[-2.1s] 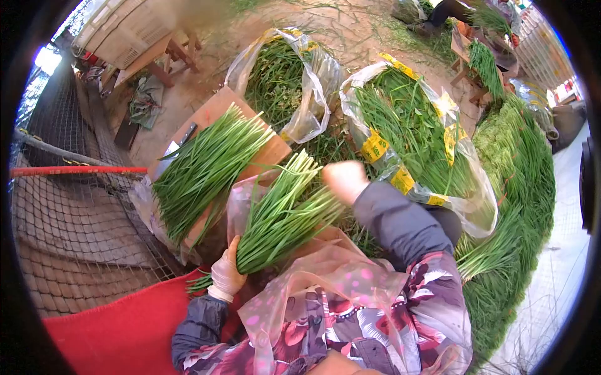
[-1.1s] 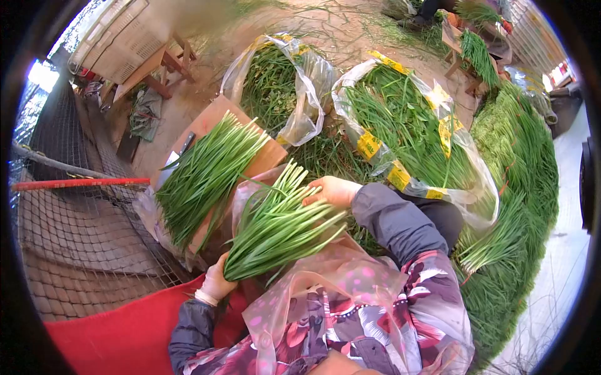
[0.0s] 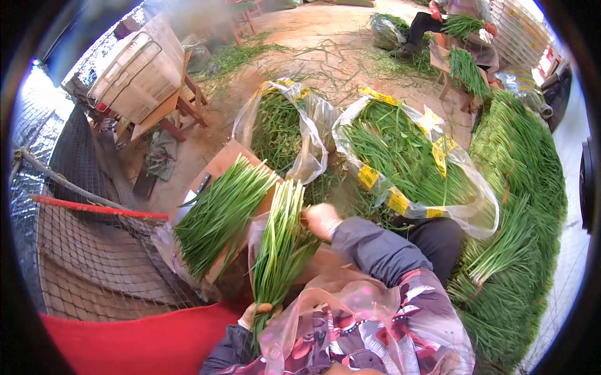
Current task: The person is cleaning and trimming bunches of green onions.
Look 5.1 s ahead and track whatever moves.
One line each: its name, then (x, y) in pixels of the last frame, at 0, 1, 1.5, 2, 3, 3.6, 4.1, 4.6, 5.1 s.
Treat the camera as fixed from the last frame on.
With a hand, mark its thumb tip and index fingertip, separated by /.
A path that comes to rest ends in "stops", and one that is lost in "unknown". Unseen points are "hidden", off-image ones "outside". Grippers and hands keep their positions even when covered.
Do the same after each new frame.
bunch of green onions: (280, 244) (282, 244) (271, 230) (273, 231) (271, 233) (265, 238) (267, 236) (271, 238) (270, 247)
left hand: (270, 303)/(279, 303) (272, 300)/(280, 304) (264, 289)/(274, 295) (265, 289)/(274, 297) (260, 290)/(275, 288) (259, 290)/(275, 288) (262, 289)/(279, 285) (258, 292)/(271, 293) (260, 307)/(263, 289)
right hand: (312, 211)/(309, 205) (327, 195)/(319, 184) (309, 207)/(305, 212) (277, 182)/(284, 193) (292, 182)/(293, 186) (278, 257)/(281, 257) (269, 244)/(268, 228) (347, 217)/(353, 203) (319, 196)/(317, 194)

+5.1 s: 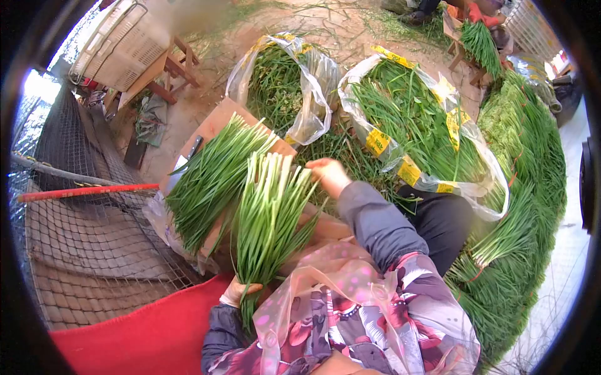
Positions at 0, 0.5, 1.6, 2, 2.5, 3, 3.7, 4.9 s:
bunch of green onions: (269, 220) (272, 222) (274, 218) (273, 219) (276, 223) (281, 221) (337, 172) (352, 229)
left hand: (260, 288)/(262, 267) (262, 290)/(264, 267) (272, 288)/(272, 265) (273, 287)/(271, 271) (279, 292)/(271, 266) (280, 287)/(267, 261) (308, 239)/(304, 197) (329, 189)/(327, 169)
right hand: (323, 162)/(320, 160) (333, 152)/(335, 155) (317, 184)/(316, 189) (369, 134)/(376, 130) (297, 226)/(298, 231) (320, 236)/(319, 201) (366, 192)/(313, 171) (352, 222)/(342, 196)

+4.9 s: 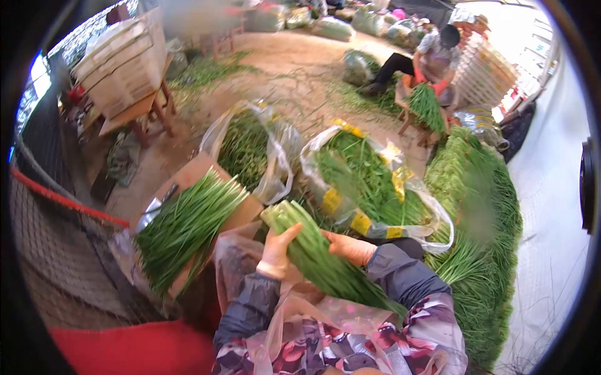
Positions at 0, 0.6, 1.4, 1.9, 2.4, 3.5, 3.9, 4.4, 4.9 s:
bunch of green onions: (321, 257) (316, 258) (317, 259) (315, 256) (313, 256) (313, 258) (308, 261) (242, 193) (289, 204)
left hand: (302, 224)/(299, 209) (290, 229)/(301, 207) (287, 231)/(297, 199) (279, 229)/(291, 199) (284, 230)/(282, 207) (289, 230)/(294, 208) (284, 226)/(283, 215) (182, 171)/(174, 159) (280, 198)/(272, 181)
right hand: (322, 247)/(311, 232) (322, 235)/(312, 233) (313, 240)/(309, 230) (325, 245)/(328, 247) (305, 244)/(306, 224) (310, 239)/(311, 229) (317, 240)/(320, 237) (351, 265)/(350, 258) (326, 223)/(285, 235)

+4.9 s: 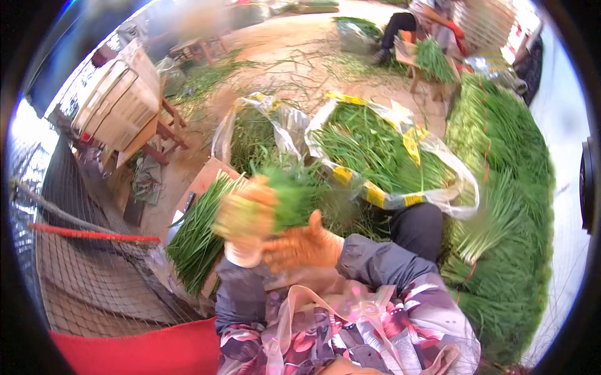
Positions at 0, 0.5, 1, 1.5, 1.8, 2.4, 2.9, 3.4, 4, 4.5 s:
bunch of green onions: (268, 202) (262, 170) (167, 221) (206, 207) (220, 196) hidden hidden hidden hidden hidden
bunch of green onions: hidden hidden hidden hidden hidden hidden (355, 148) (395, 141) (353, 152) (337, 153)
left hand: (257, 198)/(245, 183) (305, 254)/(316, 239) (211, 222)/(202, 213) (220, 210)/(198, 192) (232, 202)/(212, 180) (237, 186)/(226, 173) (334, 169)/(324, 160) (338, 157)/(315, 136) (330, 152)/(334, 152) (325, 164)/(334, 154)
right hand: (306, 214)/(271, 232) (284, 193)/(264, 201) (203, 204)/(183, 194) (221, 157)/(226, 145) (228, 156)/(235, 153) (332, 137)/(339, 126) (345, 176)/(363, 148) (399, 156)/(407, 143) (352, 118)/(365, 108) (339, 135)/(334, 126)

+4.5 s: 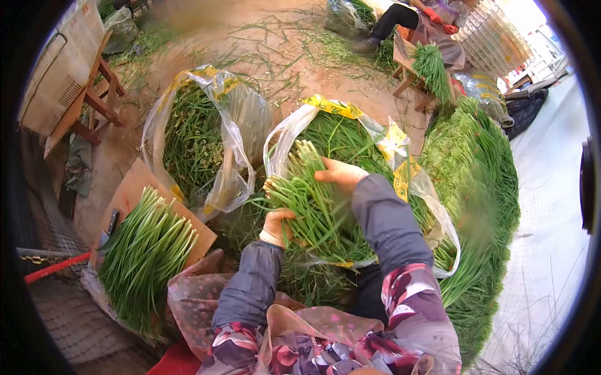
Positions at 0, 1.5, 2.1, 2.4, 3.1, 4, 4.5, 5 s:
bunch of green onions: (310, 199) (422, 201) (506, 223) (314, 319) (230, 315) (248, 335) (203, 363) (142, 356)
left hand: (291, 214)/(303, 193) (309, 164)/(295, 148) (407, 250)/(406, 160) (313, 337)/(329, 283) (228, 339)/(233, 315) (249, 374)/(249, 355) outside outside
right hand: (321, 183)/(310, 150) (485, 181)/(479, 159) (565, 179)/(554, 150) (343, 316)/(334, 199) (253, 349)/(256, 328) (293, 343)/(286, 328) (373, 220)/(361, 209) (325, 294)/(314, 272)

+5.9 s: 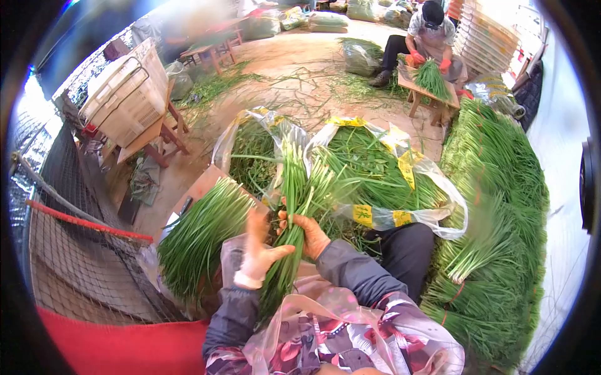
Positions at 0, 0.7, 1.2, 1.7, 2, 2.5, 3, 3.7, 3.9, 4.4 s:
bunch of green onions: (296, 216) (280, 246) (229, 245) (260, 230) (249, 248) (265, 247) (263, 250) (266, 258) (253, 239) (272, 229)
left hand: (296, 250)/(276, 219) (275, 307)/(279, 288) (248, 289)/(247, 281) (272, 279)/(272, 264) (254, 297)/(254, 286) (265, 290)/(257, 264) (244, 279)/(242, 257) (248, 293)/(245, 274) (255, 285)/(256, 275) (276, 273)/(274, 260)
right hand: (291, 216)/(280, 215) (334, 155)/(331, 161) (343, 209)/(343, 189) (280, 234)/(277, 234) (343, 191)/(341, 190) (287, 222)/(282, 221) (302, 233)/(307, 203) (340, 206)/(346, 207) (338, 238)/(341, 228) (284, 234)/(285, 237)

